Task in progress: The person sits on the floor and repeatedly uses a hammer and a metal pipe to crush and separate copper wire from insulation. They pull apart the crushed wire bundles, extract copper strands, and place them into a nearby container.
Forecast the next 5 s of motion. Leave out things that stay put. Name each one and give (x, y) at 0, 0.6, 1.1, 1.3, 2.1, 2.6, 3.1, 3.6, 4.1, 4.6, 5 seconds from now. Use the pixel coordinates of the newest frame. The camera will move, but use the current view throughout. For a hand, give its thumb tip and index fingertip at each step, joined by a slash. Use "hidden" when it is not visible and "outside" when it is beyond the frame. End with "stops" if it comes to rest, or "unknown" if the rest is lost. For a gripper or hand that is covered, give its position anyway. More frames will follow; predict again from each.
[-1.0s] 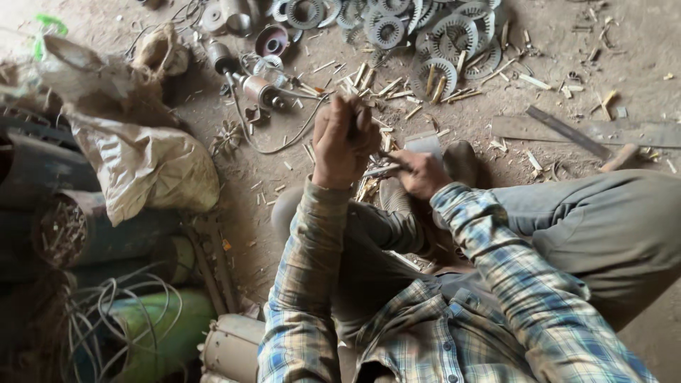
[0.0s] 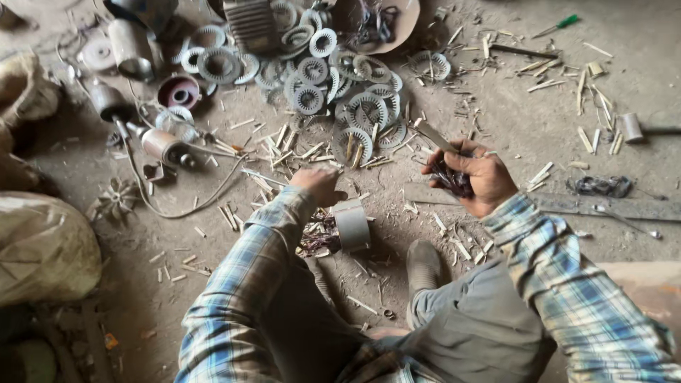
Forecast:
copper wire bundle: (451, 172) (433, 160) (407, 156) (395, 172) (377, 154) (372, 166) (331, 220) (340, 237) (340, 231) stops
metal hammer: (494, 218) (494, 218) (494, 218) (494, 218) (494, 218) (475, 209) (465, 205) (471, 212) (477, 207) (417, 239) (426, 236)
left hand: (347, 189)/(336, 172) (417, 168)/(422, 147) (416, 174)/(411, 158) (398, 182)/(394, 163) (344, 130)/(363, 132) (356, 145)/(365, 157) (320, 212)/(327, 218) (333, 235)/(333, 235) (342, 237)/(338, 229) (342, 235)/(338, 228) (343, 231)/(339, 228)
right hand: (450, 152)/(440, 152) (443, 135)/(436, 132) (434, 160)/(423, 128) (426, 166)/(431, 140) (444, 145)/(445, 141) (435, 179)/(433, 160) (470, 211)/(474, 196) (475, 201)/(479, 210) (480, 247)/(487, 225) (422, 248)/(414, 226) (423, 245)/(416, 223)

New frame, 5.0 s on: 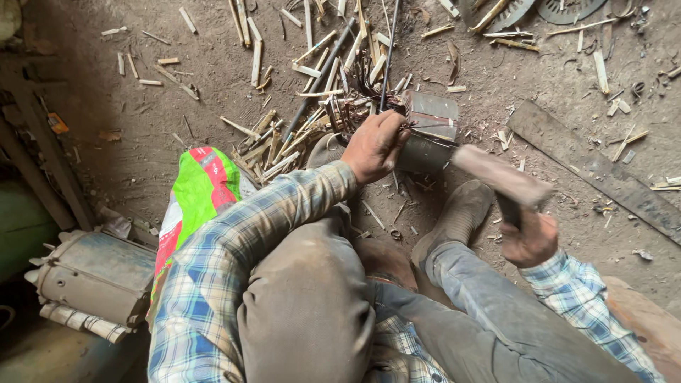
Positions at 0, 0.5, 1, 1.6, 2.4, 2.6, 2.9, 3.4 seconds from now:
copper wire bundle: (408, 128) (411, 117) (409, 116) (405, 123) (446, 112) (664, 193) outside outside
metal hammer: (507, 197) (463, 159) (464, 151) (511, 164) (616, 170) hidden hidden hidden
left hand: (405, 135)/(403, 127) (408, 128)/(407, 121) (407, 123)/(398, 119) (396, 115)/(388, 113) (411, 32)/(421, 63) (669, 42)/(643, 100) outside outside
right hand: (495, 209)/(511, 180) (482, 198)/(495, 168) (480, 198)/(491, 168) (500, 200)/(518, 172) (597, 188)/(644, 142) outside unknown

